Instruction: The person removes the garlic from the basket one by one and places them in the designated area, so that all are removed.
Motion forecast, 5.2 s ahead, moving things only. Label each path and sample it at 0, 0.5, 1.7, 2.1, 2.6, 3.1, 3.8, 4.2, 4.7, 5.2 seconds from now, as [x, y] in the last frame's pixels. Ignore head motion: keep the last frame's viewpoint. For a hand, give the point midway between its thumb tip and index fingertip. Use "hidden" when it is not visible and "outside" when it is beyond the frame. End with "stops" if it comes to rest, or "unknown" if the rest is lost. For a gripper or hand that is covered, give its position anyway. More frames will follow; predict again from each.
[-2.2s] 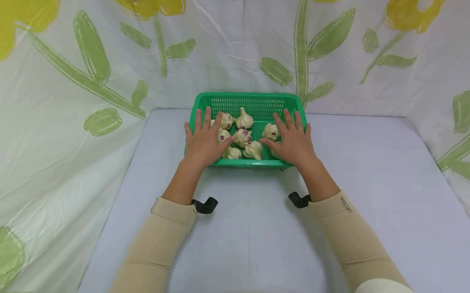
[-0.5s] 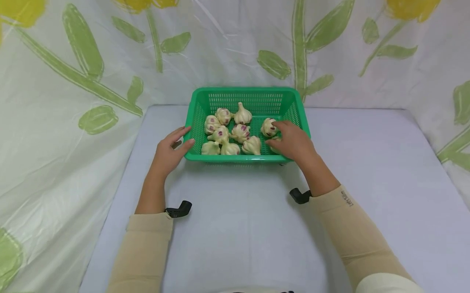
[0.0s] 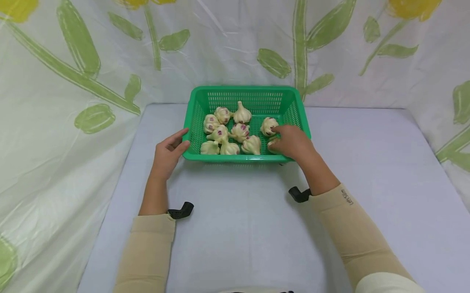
white garlic bulb with purple streaks: [273, 145] [272, 147] [270, 148] [269, 147] [268, 142] [267, 134] [270, 128] [272, 125] [275, 123] [277, 122]
right hand: [267, 137] [265, 141] [266, 146] [265, 145] [264, 139] [265, 133] [266, 126] [270, 122] [273, 121] [275, 119]

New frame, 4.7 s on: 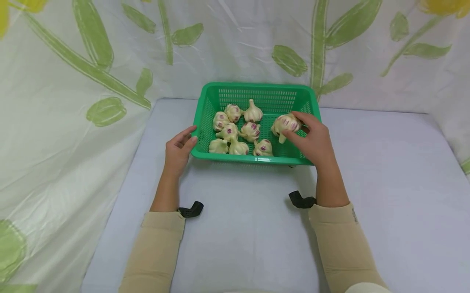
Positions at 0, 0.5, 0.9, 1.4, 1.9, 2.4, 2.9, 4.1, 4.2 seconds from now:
white garlic bulb with purple streaks: [287, 125] [290, 123] [298, 119] [312, 115] [333, 111] [346, 111] [349, 116] [340, 128] [339, 129]
right hand: [285, 122] [288, 120] [296, 116] [311, 111] [333, 107] [347, 107] [347, 112] [341, 124] [341, 124]

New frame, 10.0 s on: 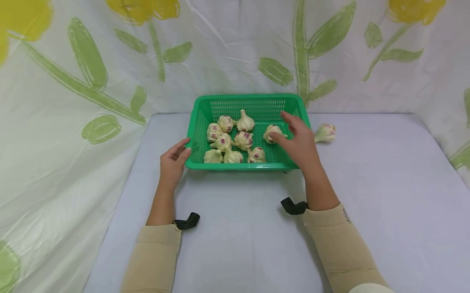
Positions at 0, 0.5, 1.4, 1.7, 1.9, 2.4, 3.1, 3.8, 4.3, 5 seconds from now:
white garlic bulb with purple streaks: [256, 155] [256, 155] [255, 155] [256, 154] [255, 154] [255, 154] [255, 153] [255, 148] [256, 141] [276, 123]
right hand: [272, 122] [254, 133] [250, 152] [250, 154] [250, 154] [251, 156] [249, 151] [249, 147] [250, 140] [273, 122]

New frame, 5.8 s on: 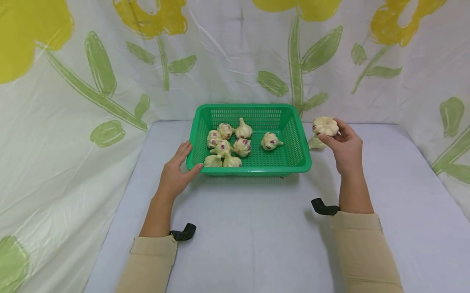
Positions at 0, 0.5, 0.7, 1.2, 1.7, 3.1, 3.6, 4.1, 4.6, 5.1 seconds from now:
white garlic bulb with purple streaks: [325, 127] [344, 135] [344, 136] [340, 139] [342, 141] hidden [334, 144] stops
right hand: [323, 126] [341, 135] [343, 135] [338, 139] [339, 140] unknown

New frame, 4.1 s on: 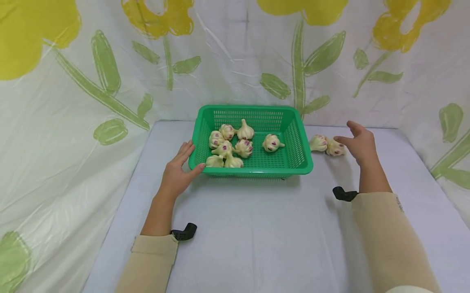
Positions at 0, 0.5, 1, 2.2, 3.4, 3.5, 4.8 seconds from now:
white garlic bulb with purple spots: [272, 143] [272, 143] [272, 143] [272, 143] [266, 143] [266, 143] [266, 134]
right hand: [339, 128] [317, 103] [283, 108] [271, 129] [263, 141] [263, 141] [261, 134]

